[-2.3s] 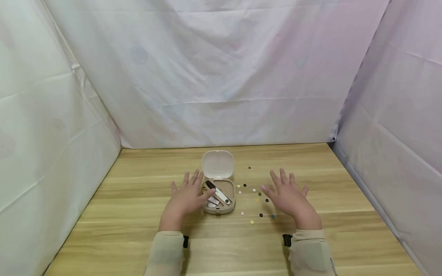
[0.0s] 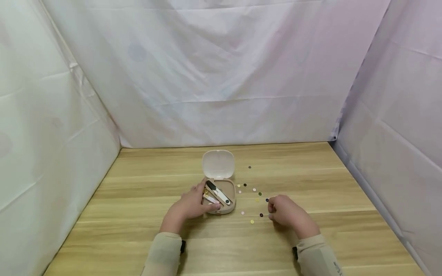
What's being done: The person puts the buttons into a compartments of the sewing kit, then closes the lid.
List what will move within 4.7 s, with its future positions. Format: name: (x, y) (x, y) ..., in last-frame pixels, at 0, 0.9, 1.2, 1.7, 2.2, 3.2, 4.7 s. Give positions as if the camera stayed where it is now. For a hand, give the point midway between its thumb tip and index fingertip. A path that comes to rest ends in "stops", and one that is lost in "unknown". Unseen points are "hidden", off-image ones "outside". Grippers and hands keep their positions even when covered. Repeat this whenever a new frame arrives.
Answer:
teal button: (271, 215) hidden hidden hidden hidden hidden (216, 183)
right hand: (271, 218) (271, 215) (261, 199) (246, 190) (231, 188) (219, 185) (267, 202)

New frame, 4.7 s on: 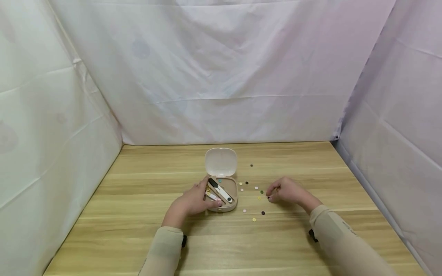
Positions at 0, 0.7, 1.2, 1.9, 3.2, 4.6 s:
blue button: (269, 197) (269, 197) (259, 190) (253, 184) (224, 178) (223, 181)
right hand: (269, 200) (270, 201) (260, 190) (255, 187) (227, 180) (231, 175)

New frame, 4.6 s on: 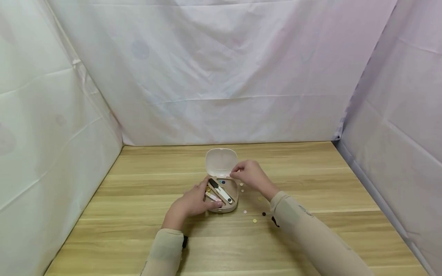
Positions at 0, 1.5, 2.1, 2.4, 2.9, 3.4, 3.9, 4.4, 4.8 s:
dark navy button: (264, 214) (264, 214) (263, 213) (263, 213) (264, 214) (261, 213) (258, 201) (248, 190) (237, 187)
right hand: (231, 176) (265, 216) (265, 217) (266, 217) (265, 218) (263, 216) (260, 203) (250, 191) (238, 188)

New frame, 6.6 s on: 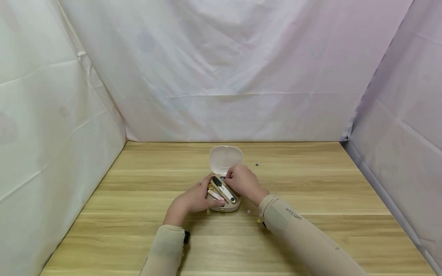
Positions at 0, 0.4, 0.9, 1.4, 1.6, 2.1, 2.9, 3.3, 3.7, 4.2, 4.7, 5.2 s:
right hand: (227, 183) (226, 179) (236, 177) (247, 178) (251, 180) (256, 184) (262, 191) (265, 192) (269, 194) stops

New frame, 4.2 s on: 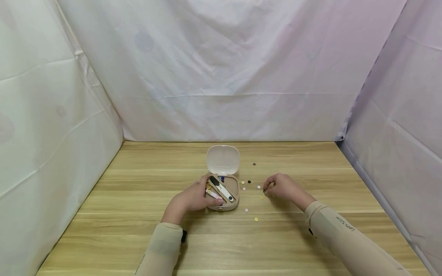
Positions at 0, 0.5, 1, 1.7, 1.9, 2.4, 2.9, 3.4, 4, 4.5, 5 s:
dark green button: (264, 192) (265, 191) (263, 191) (257, 188) (254, 185) (248, 184) (238, 183) (227, 179) stops
right hand: (266, 194) (267, 195) (266, 193) (259, 190) (257, 188) (250, 186) (240, 185) (229, 182) (228, 181) (233, 175) (245, 175)

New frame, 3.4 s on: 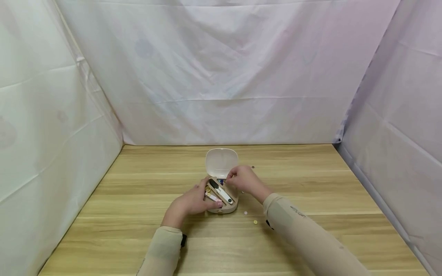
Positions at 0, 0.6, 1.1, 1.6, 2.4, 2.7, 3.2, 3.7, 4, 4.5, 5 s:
yellow button: (261, 199) (261, 199) (261, 199) (261, 199) (261, 199) (261, 199) (261, 199) (261, 199) (261, 199) (262, 199) (258, 189)
right hand: (228, 184) (227, 184) (232, 177) (243, 177) (264, 199) (263, 202) (263, 202) (262, 203) (264, 203) (265, 204) (262, 194)

